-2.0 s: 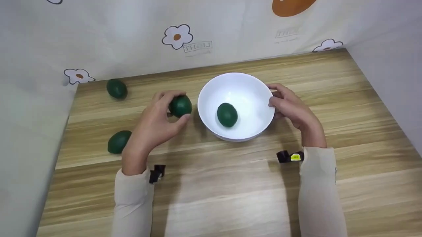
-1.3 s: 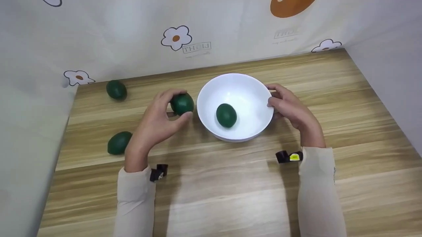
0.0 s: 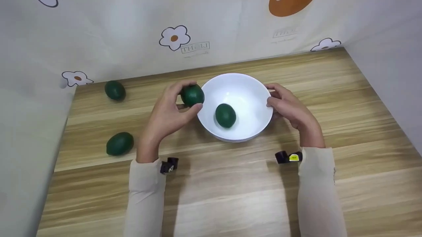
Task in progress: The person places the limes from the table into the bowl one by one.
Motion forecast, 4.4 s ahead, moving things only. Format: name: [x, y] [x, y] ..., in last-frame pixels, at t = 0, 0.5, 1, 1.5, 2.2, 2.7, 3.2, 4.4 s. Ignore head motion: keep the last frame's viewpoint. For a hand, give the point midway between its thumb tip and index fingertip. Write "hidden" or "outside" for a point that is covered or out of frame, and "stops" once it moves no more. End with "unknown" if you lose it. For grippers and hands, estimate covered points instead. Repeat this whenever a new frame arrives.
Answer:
dark green lime: [192, 95] [195, 94] [194, 93] [195, 92] [203, 93] [209, 92] [210, 93] [214, 94]
left hand: [197, 98] [199, 96] [199, 94] [200, 94] [208, 95] [214, 94] [216, 95] [220, 97]

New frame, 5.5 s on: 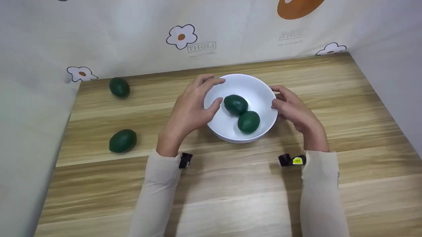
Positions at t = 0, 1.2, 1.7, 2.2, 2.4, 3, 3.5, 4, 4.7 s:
left hand: [221, 93] [202, 99] [201, 102] [190, 103] [183, 103] [169, 108] [163, 111] [153, 115] [142, 121]

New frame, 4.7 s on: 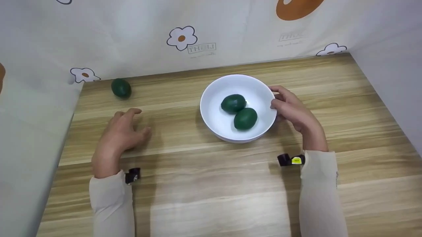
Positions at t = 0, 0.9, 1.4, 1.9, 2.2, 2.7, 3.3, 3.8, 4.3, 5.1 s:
dark green lime: [120, 139] [120, 139] [129, 135] [130, 135] [132, 135] [130, 134] [133, 130] [135, 126] [134, 124] [132, 121]
left hand: [143, 121] [134, 132] [130, 139] [131, 139] [132, 138] [133, 139] [134, 132] [136, 128] [139, 125] [137, 121]

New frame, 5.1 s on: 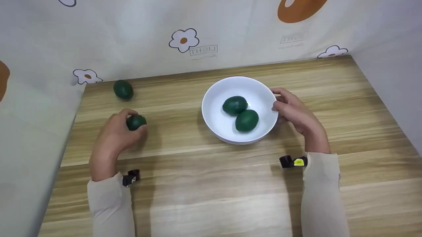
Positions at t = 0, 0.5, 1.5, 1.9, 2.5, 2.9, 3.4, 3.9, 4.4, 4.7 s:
dark green lime: [136, 122] [136, 122] [136, 121] [136, 121] [136, 121] [135, 119] [136, 118] [137, 117] [140, 116] [142, 115]
left hand: [139, 123] [139, 122] [139, 121] [140, 121] [140, 121] [138, 118] [138, 116] [140, 116] [143, 115] [145, 113]

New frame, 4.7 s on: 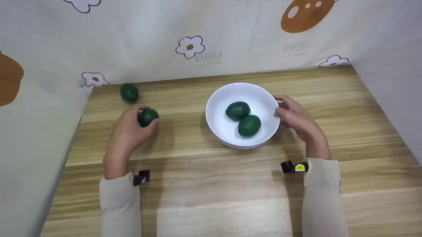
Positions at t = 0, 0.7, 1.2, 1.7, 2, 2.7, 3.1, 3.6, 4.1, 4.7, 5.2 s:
dark green lime: [148, 118] [151, 116] [157, 115] [158, 115] [160, 114] [167, 113] [166, 111] [168, 109] [172, 106] [176, 104] [179, 103]
left hand: [151, 116] [155, 114] [159, 114] [160, 114] [162, 113] [169, 112] [169, 110] [171, 107] [174, 104] [179, 103] [183, 102]

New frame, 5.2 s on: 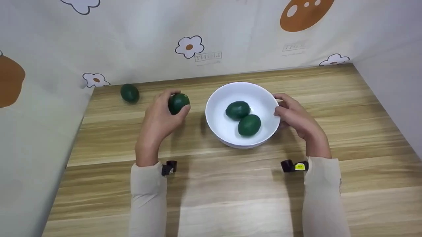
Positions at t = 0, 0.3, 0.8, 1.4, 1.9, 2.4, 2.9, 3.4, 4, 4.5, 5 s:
dark green lime: [179, 103] [179, 103] [181, 102] [184, 103] [186, 102] [190, 102] [194, 101] [201, 100] [206, 100] stops
left hand: [182, 101] [183, 101] [184, 100] [187, 100] [190, 100] [194, 99] [199, 98] [205, 98] [210, 98] [212, 98] [214, 98]

